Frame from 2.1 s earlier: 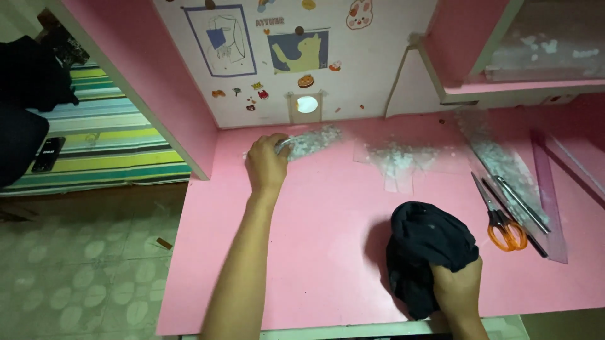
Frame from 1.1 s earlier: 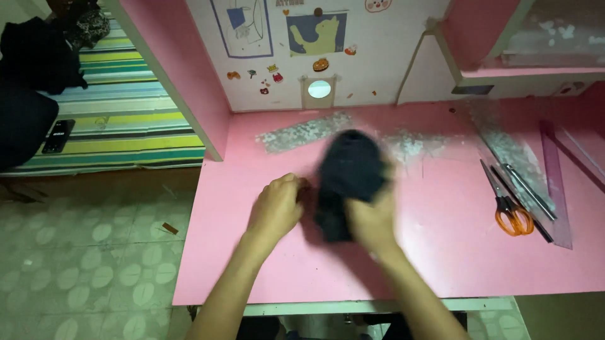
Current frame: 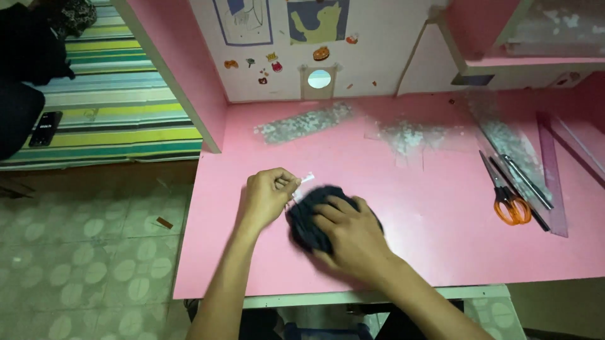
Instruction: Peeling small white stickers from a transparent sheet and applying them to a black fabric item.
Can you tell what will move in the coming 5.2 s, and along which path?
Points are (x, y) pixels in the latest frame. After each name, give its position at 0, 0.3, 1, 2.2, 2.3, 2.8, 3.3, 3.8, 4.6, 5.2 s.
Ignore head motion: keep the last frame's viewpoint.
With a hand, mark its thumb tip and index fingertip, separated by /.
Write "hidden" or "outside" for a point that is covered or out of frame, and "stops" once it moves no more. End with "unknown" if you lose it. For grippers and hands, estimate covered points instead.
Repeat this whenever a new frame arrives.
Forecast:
black cloth: (323, 217) (340, 205) (383, 211) (342, 231) (359, 240) (363, 240) (369, 202) (359, 188) (358, 180) (387, 213)
short clear sheet with white stickers: (302, 186) (302, 191) (285, 180) (304, 198) (315, 203) (313, 202) (332, 222) (333, 211) (323, 220) (330, 225)
left hand: (294, 187)/(298, 184) (294, 188)/(298, 184) (287, 200)/(276, 173) (301, 192)/(298, 178) (300, 192)/(295, 178) (294, 189)/(293, 175) (317, 238)/(325, 240) (317, 246)/(329, 241) (320, 244)/(328, 246) (323, 215)/(322, 193)
right hand: (314, 253)/(313, 224) (324, 232)/(319, 200) (355, 217)/(357, 198) (320, 250)/(320, 221) (333, 250)/(341, 227) (338, 260)/(326, 241) (377, 212)/(370, 184) (364, 212)/(346, 176) (337, 195)/(333, 173) (374, 239)/(375, 204)

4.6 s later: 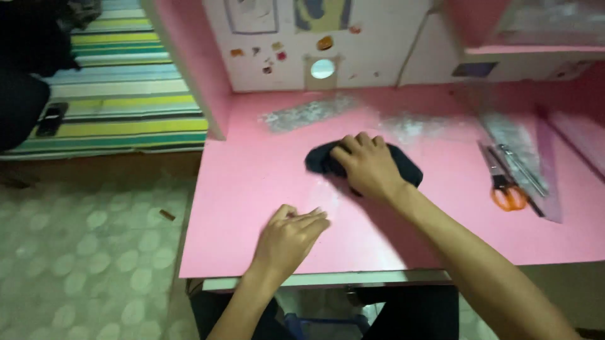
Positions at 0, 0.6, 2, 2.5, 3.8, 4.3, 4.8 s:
black cloth: (361, 164) (388, 196) (346, 195) (398, 214) stops
short clear sheet with white stickers: (326, 198) (333, 204) (313, 168) (401, 114) (412, 133) stops
long clear strip with white stickers: hidden hidden hidden hidden (313, 106) (319, 86) (309, 100)
left hand: (323, 223)/(330, 225) (326, 197)/(326, 176) (306, 168)/(301, 155) (373, 114)/(375, 102) (292, 107)/(298, 103) (295, 99)/(290, 92) (283, 107)/(290, 89)
right hand: (340, 179)/(337, 157) (375, 220)/(377, 187) (318, 210)/(312, 188) (369, 220)/(375, 195) (369, 217)/(374, 195) stops

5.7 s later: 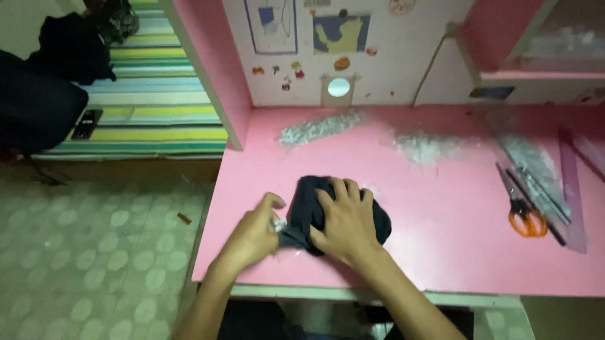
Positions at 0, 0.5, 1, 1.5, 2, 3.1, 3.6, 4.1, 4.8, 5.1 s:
black cloth: (333, 214) (359, 198) (277, 220) (374, 191) (269, 252) (403, 243) (413, 199) (432, 208) (318, 212) (408, 209)
long clear strip with white stickers: (284, 228) (303, 216) (333, 207) (292, 231) (154, 243) (319, 220) (322, 214) (339, 208) (267, 218) (306, 218)
left hand: (289, 230)/(285, 204) (280, 233)/(270, 217) (259, 247)/(256, 234) (241, 244)/(234, 233) (83, 256)/(82, 241) (317, 251)/(316, 236) (308, 219)/(301, 184) (328, 217)/(315, 193) (260, 218)/(261, 217) (258, 221)/(261, 221)
right hand: (312, 224)/(317, 195) (353, 208)/(342, 187) (275, 234)/(259, 207) (365, 194)/(359, 173) (255, 272)/(250, 250) (408, 244)/(407, 226) (418, 190)/(422, 175) (438, 193)/(441, 177) (299, 225)/(299, 199) (385, 213)/(386, 191)

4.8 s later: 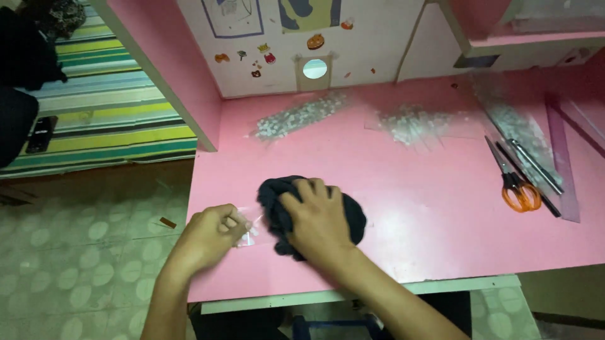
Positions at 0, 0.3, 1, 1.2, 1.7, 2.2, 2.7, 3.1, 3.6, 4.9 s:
black cloth: (307, 213) (403, 201) (347, 213) (413, 218) (297, 218) (419, 256) (426, 198) (301, 193) (382, 213) (398, 220)
long clear strip with white stickers: (253, 226) (295, 221) (283, 220) (276, 215) (148, 197) (313, 224) (334, 226) (369, 223) (324, 211) (241, 239)
left hand: (245, 227)/(246, 226) (243, 231)/(246, 230) (237, 223)/(242, 229) (214, 220)/(224, 222) (90, 285)/(91, 265) (354, 293)/(351, 256) (306, 195)/(298, 183) (274, 204)/(272, 193) (277, 198)/(279, 200) (261, 308)/(260, 309)
right hand: (288, 229)/(285, 201) (379, 207)/(378, 183) (346, 229)/(333, 198) (410, 228)/(420, 188) (276, 247)/(263, 215) (429, 288)/(418, 249) (439, 200)/(444, 166) (296, 221)/(289, 188) (378, 237)/(373, 214) (402, 225)/(398, 195)

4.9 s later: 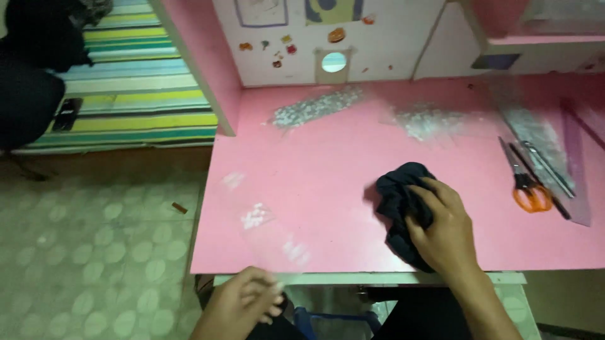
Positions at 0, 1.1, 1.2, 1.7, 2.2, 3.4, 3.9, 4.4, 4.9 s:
black cloth: (408, 210) (416, 181) (370, 173) (371, 160) (299, 181) (412, 182) stops
long clear strip with white stickers: (257, 217) (316, 194) (320, 184) (328, 178) (373, 192) (304, 140) (448, 110) (436, 128) (436, 128)
left hand: (272, 282)/(271, 284) (286, 208)/(281, 198) (296, 197)/(293, 185) (293, 183)/(292, 186) (282, 196)/(285, 198) (280, 131)/(293, 127) (389, 125)/(411, 119) (357, 100)/(375, 89) (305, 107)/(305, 101)
right hand: (412, 214)/(410, 185) (406, 189)/(423, 154) (363, 184)/(376, 145) (380, 172)/(374, 141) (314, 195)/(305, 166) (410, 191)/(428, 160) stops

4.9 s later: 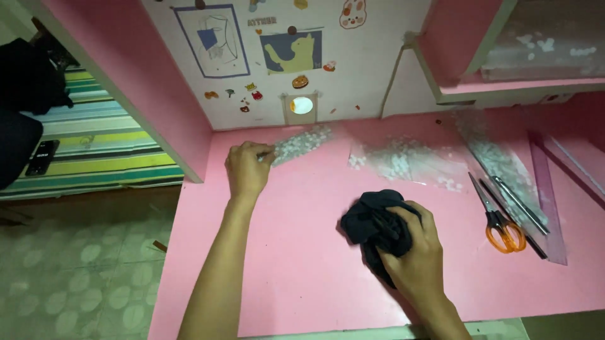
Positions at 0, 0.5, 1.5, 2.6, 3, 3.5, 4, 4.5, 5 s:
black cloth: (379, 228) (377, 229) (280, 229) (503, 251) (516, 263) (437, 238) (450, 259) outside (384, 220)
clear sheet with white sticker clusters: hidden (261, 143) hidden (306, 250) (317, 249) stops
small clear plastic piece: hidden hidden hidden (414, 308) (432, 308) (413, 272) (395, 238) (376, 225) hidden
left hand: (273, 152)/(273, 146) (253, 139)/(251, 126) (270, 228)/(271, 222) (270, 213)/(272, 203) outside/(431, 315) (372, 243)/(374, 232) (370, 233)/(366, 220) (367, 215)/(361, 209) (360, 224)/(362, 216)
right hand: (381, 239)/(389, 209) (381, 240)/(389, 210) (294, 241)/(290, 204) (504, 200)/(498, 219) (543, 232)/(525, 213) (422, 252)/(432, 207) (458, 284)/(457, 238) outside (394, 237)/(406, 203)

